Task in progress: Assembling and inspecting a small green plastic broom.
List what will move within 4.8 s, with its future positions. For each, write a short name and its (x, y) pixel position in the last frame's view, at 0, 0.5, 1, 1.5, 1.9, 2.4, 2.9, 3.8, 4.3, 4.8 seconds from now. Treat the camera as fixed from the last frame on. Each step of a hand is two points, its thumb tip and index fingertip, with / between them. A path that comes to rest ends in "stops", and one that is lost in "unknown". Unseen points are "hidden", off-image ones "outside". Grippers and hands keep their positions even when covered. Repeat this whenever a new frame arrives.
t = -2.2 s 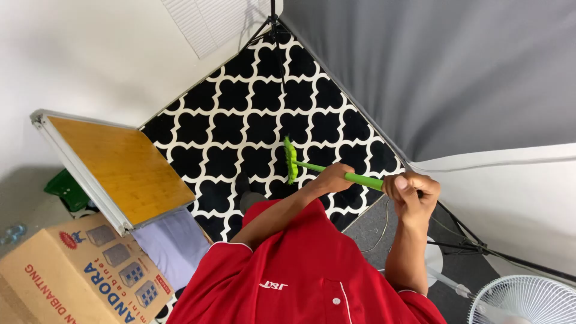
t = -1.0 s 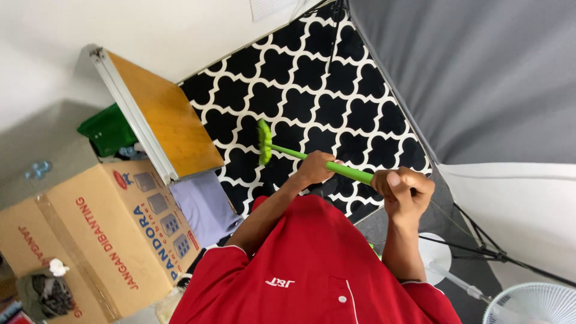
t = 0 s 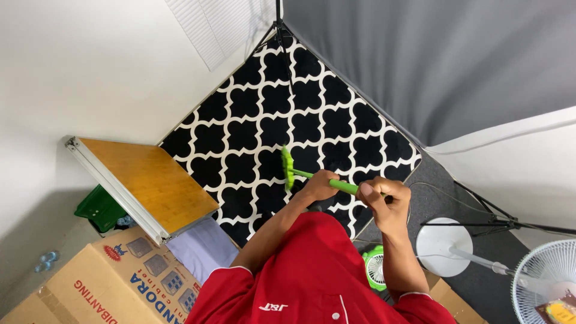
green plastic broom: (309, 176) (293, 165) (356, 168) (270, 156) (307, 154) (250, 148) (274, 154) (240, 156) (285, 153) (226, 148)
left hand: (345, 183)/(334, 187) (316, 173)/(314, 174) (389, 184)/(379, 184) (296, 165)/(296, 164) (337, 169)/(333, 168) (282, 166)/(277, 165) (305, 172)/(306, 170) (271, 171)/(266, 170) (323, 173)/(315, 170) (262, 161)/(254, 161)
right hand: (364, 184)/(376, 204) (365, 165)/(370, 184) (454, 174)/(465, 193) (344, 154)/(350, 172) (361, 149)/(365, 171) (309, 153)/(319, 171) (314, 150)/(316, 168) (284, 156)/(291, 174) (343, 151)/(354, 172) (285, 140)/(295, 159)

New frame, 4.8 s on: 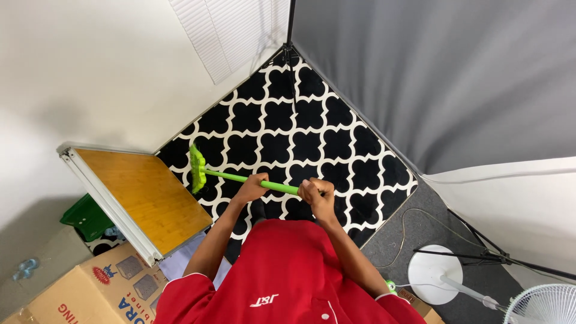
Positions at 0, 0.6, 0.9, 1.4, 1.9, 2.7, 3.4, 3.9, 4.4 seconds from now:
green plastic broom: (240, 178) (317, 189) (272, 180) (260, 182) (307, 186) (293, 186) (248, 184) (325, 191) (261, 185)
left hand: (272, 187)/(264, 187) (351, 200)/(344, 199) (308, 192)/(301, 191) (291, 188)/(285, 188) (343, 177)/(338, 196) (324, 178)/(320, 190) (276, 173)/(272, 191) (353, 182)/(346, 206) (285, 173)/(285, 194)
right hand: (305, 181)/(314, 200) (370, 193)/(380, 213) (349, 189)/(360, 207) (320, 176)/(326, 196) (397, 183)/(401, 205) (373, 180)/(374, 202) (315, 186)/(321, 204) (412, 207)/(411, 227) (336, 195)/(339, 214)

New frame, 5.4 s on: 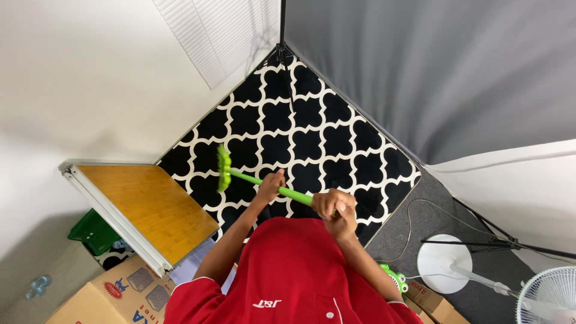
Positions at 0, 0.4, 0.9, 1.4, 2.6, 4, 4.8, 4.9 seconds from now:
green plastic broom: (256, 181) (260, 174) (304, 181) (233, 173) (269, 181) (297, 163) (285, 150) (281, 148)
left hand: (281, 169)/(283, 188) (282, 163)/(281, 181) (333, 171)/(324, 192) (259, 161)/(257, 178) (299, 171)/(293, 189) (329, 161)/(326, 182) (306, 148)/(305, 159) (300, 147)/(299, 160)
right hand: (343, 204)/(331, 215) (330, 183)/(322, 202) (372, 224)/(384, 227) (320, 166)/(301, 190) (363, 194)/(357, 211) (373, 168)/(373, 190) (346, 166)/(350, 184) (335, 168)/(340, 186)

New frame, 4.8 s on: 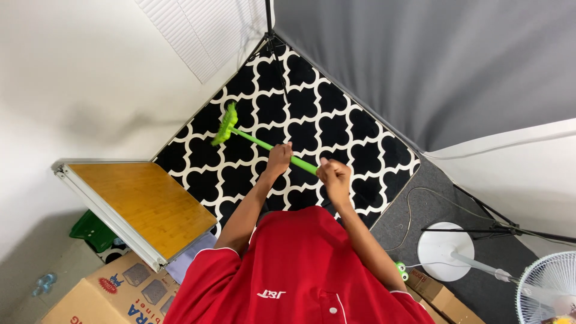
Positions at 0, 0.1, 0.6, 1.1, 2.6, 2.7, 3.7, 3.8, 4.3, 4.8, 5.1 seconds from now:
green plastic broom: (266, 146) (264, 144) (320, 165) (278, 141) (267, 151) (284, 159) (251, 142) (254, 144) (297, 166) (273, 156) (295, 162)
left hand: (290, 144)/(291, 155) (285, 143)/(286, 156) (357, 158)/(341, 177) (303, 140)/(301, 154) (293, 158)/(296, 154) (314, 164)/(315, 163) (268, 150)/(268, 139) (270, 164)/(272, 148) (333, 184)/(326, 177) (298, 171)/(297, 168) (316, 180)/(314, 177)
right hand: (324, 160)/(329, 178) (315, 163)/(321, 180) (381, 165)/(392, 188) (334, 162)/(337, 179) (304, 159)/(305, 172) (328, 164)/(327, 178) (292, 158)/(288, 165) (294, 163)/(288, 165) (344, 180)/(340, 180) (319, 178)/(317, 187) (345, 188)/(340, 189)

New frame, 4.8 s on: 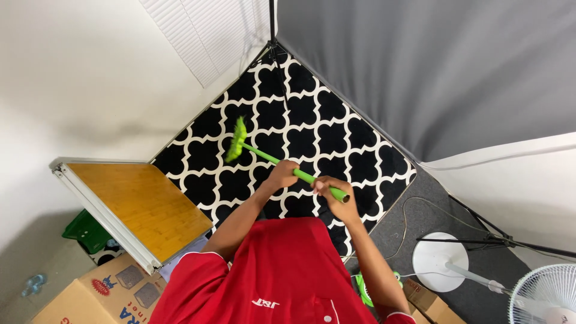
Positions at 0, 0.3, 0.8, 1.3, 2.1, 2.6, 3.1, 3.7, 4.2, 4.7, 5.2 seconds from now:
green plastic broom: (273, 160) (294, 167) (354, 181) (276, 148) (299, 156) (258, 131) (328, 171) (297, 148) (357, 168) (352, 113) (379, 173)
left hand: (297, 176)/(296, 173) (315, 185)/(313, 183) (378, 192)/(372, 192) (303, 166)/(302, 160) (337, 174)/(329, 176) (287, 150)/(282, 150) (361, 193)/(353, 193) (325, 172)/(317, 169) (384, 200)/(375, 197) (357, 144)/(354, 143) (393, 210)/(379, 204)
right hand: (317, 183)/(316, 192) (343, 194)/(338, 195) (428, 195)/(421, 208) (335, 170)/(326, 177) (350, 154)/(347, 170) (293, 148)/(291, 149) (381, 199)/(378, 202) (348, 175)/(345, 181) (417, 198)/(411, 206) (375, 160)/(370, 165) (425, 216)/(415, 218)

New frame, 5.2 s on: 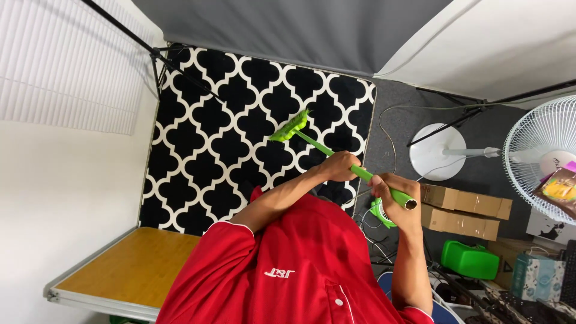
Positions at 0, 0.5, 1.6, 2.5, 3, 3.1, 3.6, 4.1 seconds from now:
green plastic broom: (326, 150) (307, 119) (363, 137) (344, 131) (335, 147) (319, 146) (296, 170) (308, 191)
left hand: (362, 170)/(349, 172) (332, 143)/(325, 143) (378, 171)/(374, 167) (360, 161)/(356, 158) (363, 173)/(354, 170) (349, 163)/(338, 163) (331, 166)/(322, 167) (347, 178)/(340, 180)
right hand: (378, 179)/(371, 185) (348, 160)/(343, 169) (402, 182)/(393, 182) (384, 172)/(374, 177) (376, 179)/(374, 190) (365, 171)/(366, 185) (347, 162)/(350, 175) (355, 193)/(356, 202)

